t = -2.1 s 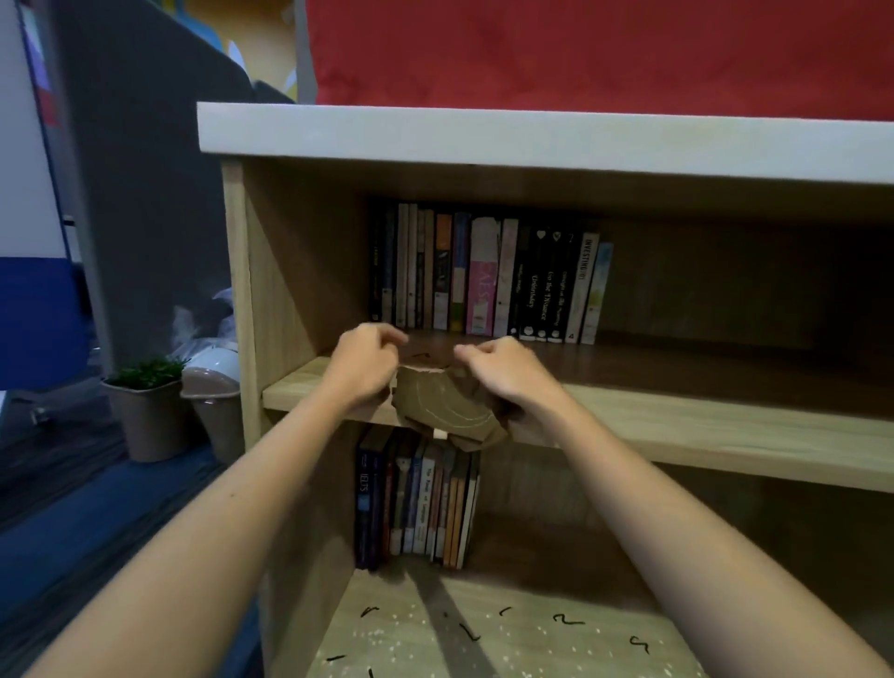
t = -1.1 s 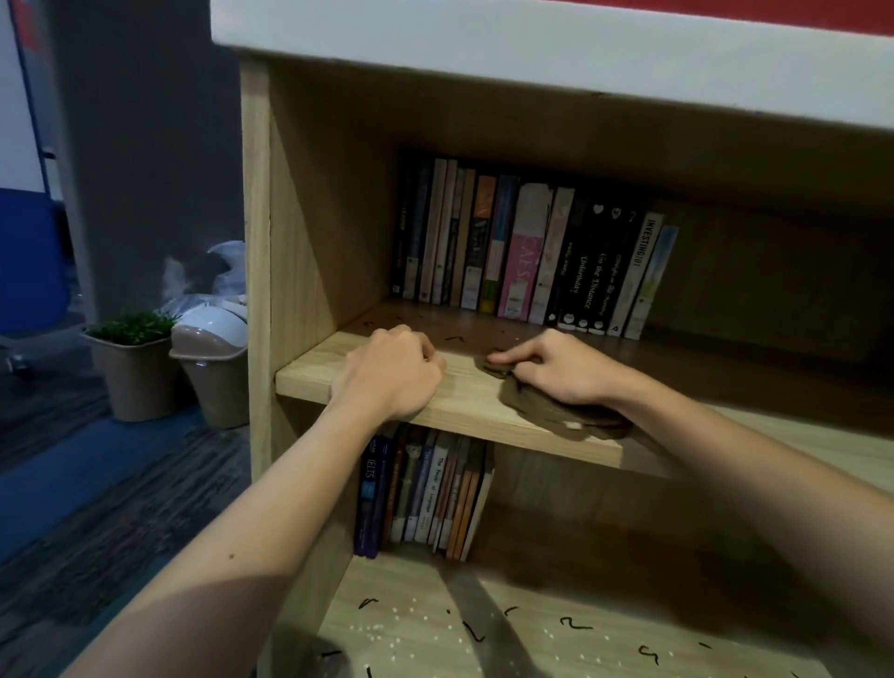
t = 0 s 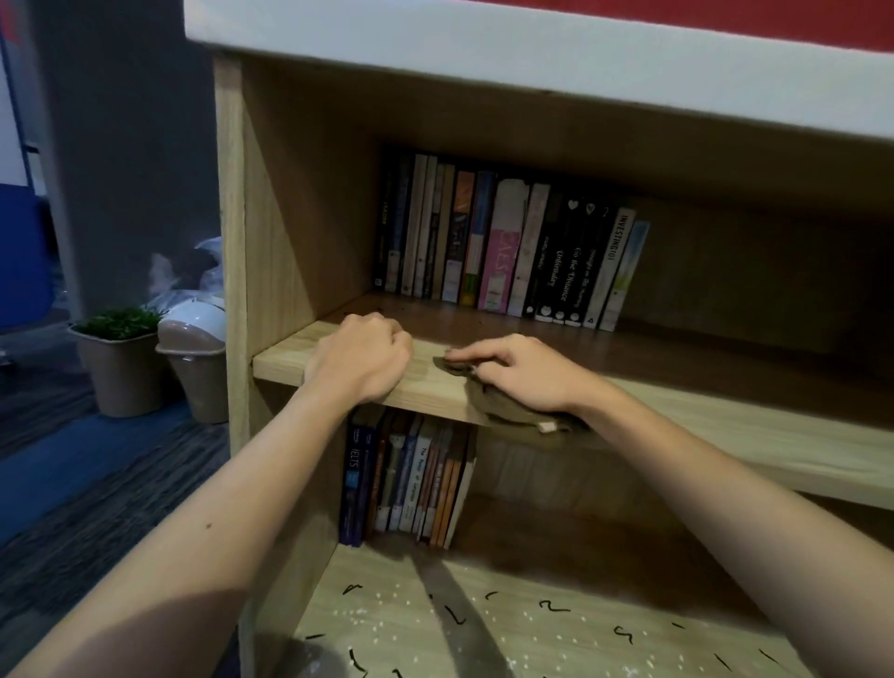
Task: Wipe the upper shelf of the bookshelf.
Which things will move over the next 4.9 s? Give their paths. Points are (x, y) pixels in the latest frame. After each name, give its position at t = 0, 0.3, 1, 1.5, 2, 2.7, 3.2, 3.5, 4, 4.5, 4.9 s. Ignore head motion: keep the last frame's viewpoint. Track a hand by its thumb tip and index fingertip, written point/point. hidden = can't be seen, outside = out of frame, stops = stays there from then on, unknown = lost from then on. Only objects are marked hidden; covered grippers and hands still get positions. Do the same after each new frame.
brown cloth: (510, 400) (570, 415) (575, 355) (515, 360) (557, 417) (488, 368) (468, 332) (413, 311) (419, 325) (415, 325) (428, 345)
left hand: (400, 327)/(407, 333) (459, 334)/(457, 337) (454, 329)/(448, 311) (443, 318)/(435, 285) (407, 334)/(442, 329) (357, 340)/(363, 308) (372, 315)/(367, 299) (368, 314)/(362, 281) (364, 313)/(340, 259) (363, 306)/(339, 254) (393, 296)/(376, 299)
right hand: (474, 363)/(440, 352) (514, 372)/(510, 349) (538, 332)/(517, 329) (476, 338)/(449, 334) (543, 361)/(494, 345) (446, 321)/(430, 299) (454, 318)/(454, 325) (411, 305)/(404, 310) (409, 311)/(378, 309) (400, 316)/(369, 311) (483, 352)/(477, 344)

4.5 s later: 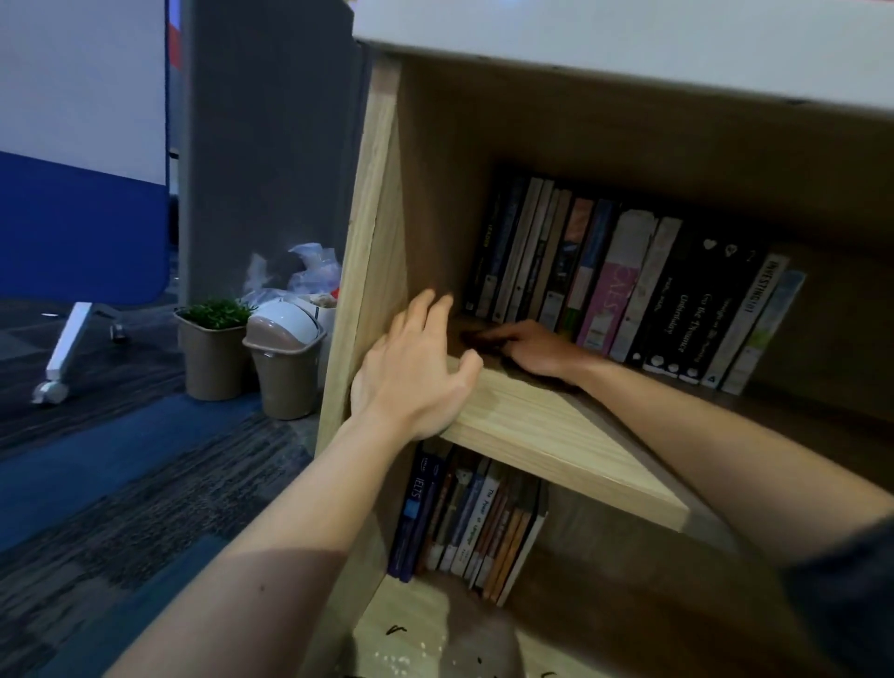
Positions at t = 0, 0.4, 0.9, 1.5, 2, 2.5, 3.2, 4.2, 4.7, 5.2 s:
brown cloth: (514, 361) (538, 390) (447, 380) (382, 402) (505, 453) (510, 405) (488, 331) (443, 385) (553, 402) outside
left hand: (475, 338)/(453, 277) (510, 330)/(482, 329) (462, 360)/(450, 343) (425, 377)/(461, 368) (552, 395)/(563, 380) (550, 358)/(561, 355) (495, 327)/(489, 327) (437, 378)/(479, 359) (559, 396)/(606, 372) outside
right hand: (500, 349)/(465, 338) (600, 406)/(587, 393) (608, 411)/(584, 392) (597, 393)/(580, 382) (631, 446)/(603, 417) (626, 441)/(596, 430) (595, 388)/(595, 372) (702, 470)/(674, 454) outside/(850, 520) outside

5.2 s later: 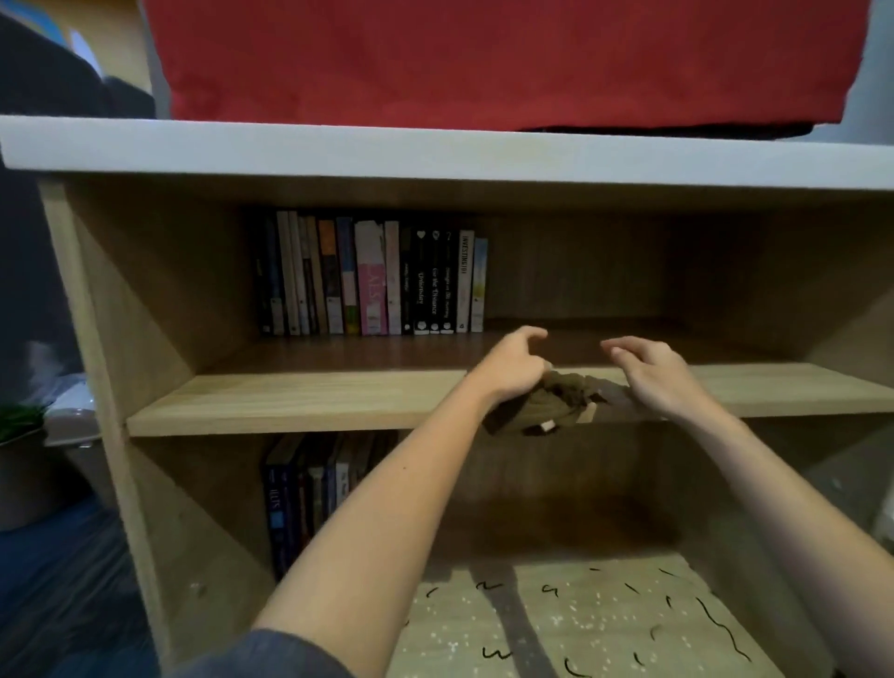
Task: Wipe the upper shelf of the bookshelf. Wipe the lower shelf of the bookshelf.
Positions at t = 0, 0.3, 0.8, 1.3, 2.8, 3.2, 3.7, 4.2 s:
brown cloth: (548, 401) (494, 408) (528, 362) (603, 402) outside outside (750, 655) outside
left hand: (545, 363)/(547, 331) (431, 376)/(444, 362) (442, 367)/(450, 349) (461, 376)/(476, 367) outside outside outside outside/(618, 656)
right hand: (611, 343)/(598, 339) (463, 380)/(485, 370) (514, 351)/(520, 350) (586, 362)/(573, 363) outside outside (764, 668)/(724, 608) outside/(670, 672)

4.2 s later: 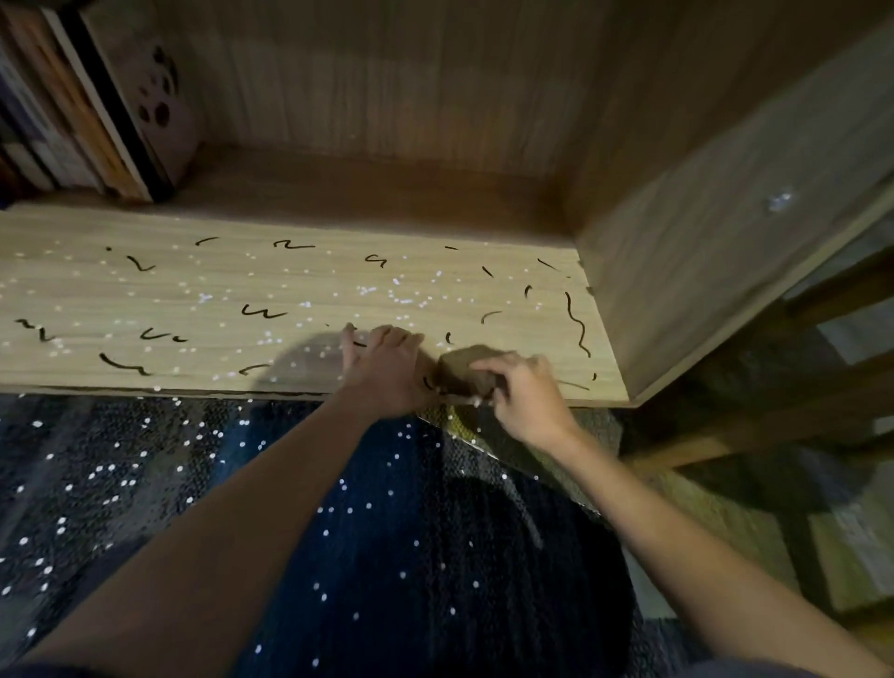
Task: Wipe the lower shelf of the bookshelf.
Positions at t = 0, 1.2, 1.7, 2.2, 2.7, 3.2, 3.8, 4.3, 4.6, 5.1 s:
brown cloth: (471, 375) (461, 406) (526, 372) (539, 308) (500, 312) (458, 320) (445, 406) (425, 378) (404, 375) (374, 392)
left hand: (452, 396)/(421, 329) (412, 412)/(425, 348) (452, 413)/(454, 360) (462, 340)/(464, 301) (466, 342)/(434, 293) (440, 398)/(416, 318) (393, 429)/(401, 382) (343, 433)/(343, 392) (346, 417)/(357, 416) (320, 407)/(325, 386)
right hand: (500, 384)/(475, 350) (483, 436)/(447, 404) (562, 402)/(547, 352) (568, 322)/(559, 289) (532, 318)/(510, 290) (478, 344)/(445, 322) (483, 431)/(444, 387) (465, 398)/(434, 353) (443, 380)/(412, 345) (420, 389)/(378, 368)

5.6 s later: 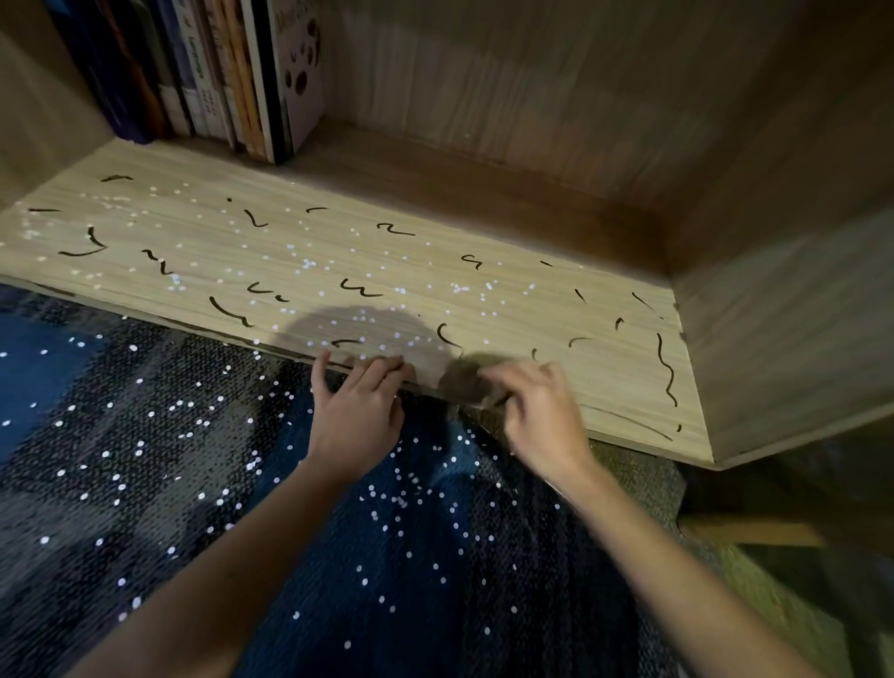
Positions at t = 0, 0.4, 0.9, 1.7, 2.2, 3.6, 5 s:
brown cloth: (475, 380) (467, 398) (478, 417) (526, 410) (533, 406) (507, 262) (480, 362)
left hand: (392, 402)/(402, 370) (394, 405)/(401, 370) (398, 390)/(404, 370) (451, 404)/(463, 365) (453, 399)/(460, 370) (492, 322)/(468, 304) (474, 369)/(471, 333)
right hand: (521, 398)/(484, 360) (512, 400)/(475, 368) (525, 418)/(484, 388) (544, 454)/(524, 396) (538, 458)/(522, 394) (525, 281)/(509, 252) (533, 332)/(509, 313)

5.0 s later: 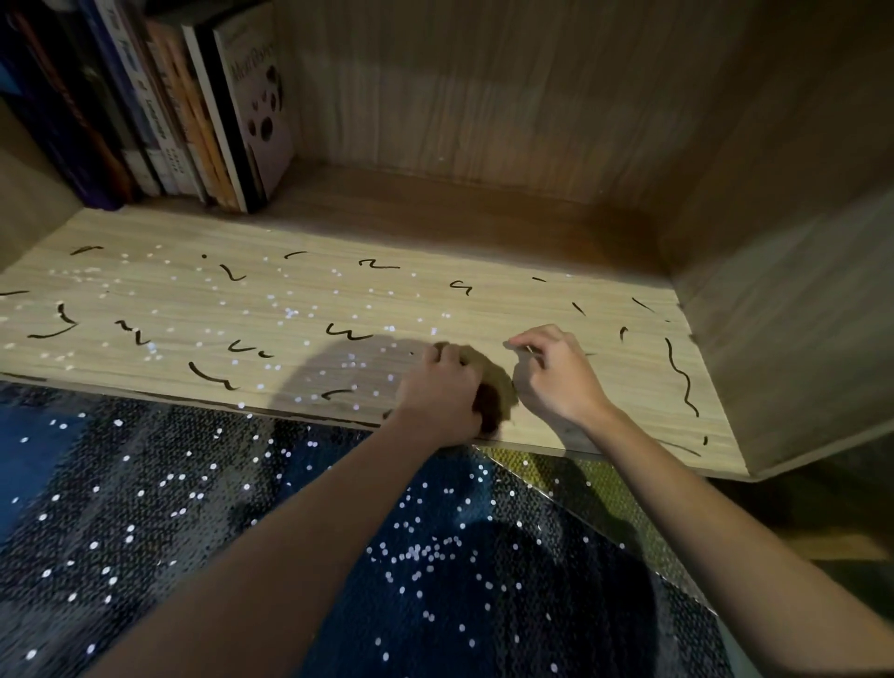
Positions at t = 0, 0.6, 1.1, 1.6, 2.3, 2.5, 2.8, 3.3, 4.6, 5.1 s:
brown cloth: (482, 396) (414, 379) (390, 457) (410, 422) (304, 380) (329, 457) (294, 422) (310, 425) (355, 328) (324, 343)
left hand: (476, 404)/(469, 365) (392, 370)/(442, 382) (362, 449)/(417, 453) (372, 421)/(410, 392) (279, 390)/(313, 352) (306, 426)/(339, 420) (289, 435)/(324, 420) (307, 418)/(338, 408) (302, 379)/(307, 337) (294, 336)/(283, 290)
right hand: (534, 356)/(506, 339) (506, 354)/(492, 321) (474, 417)/(470, 380) (474, 411)/(470, 375) (417, 471)/(404, 392) (424, 469)/(406, 395) (421, 464)/(403, 394) (421, 459)/(403, 396) (378, 325)/(362, 292) (340, 322)/(328, 311)

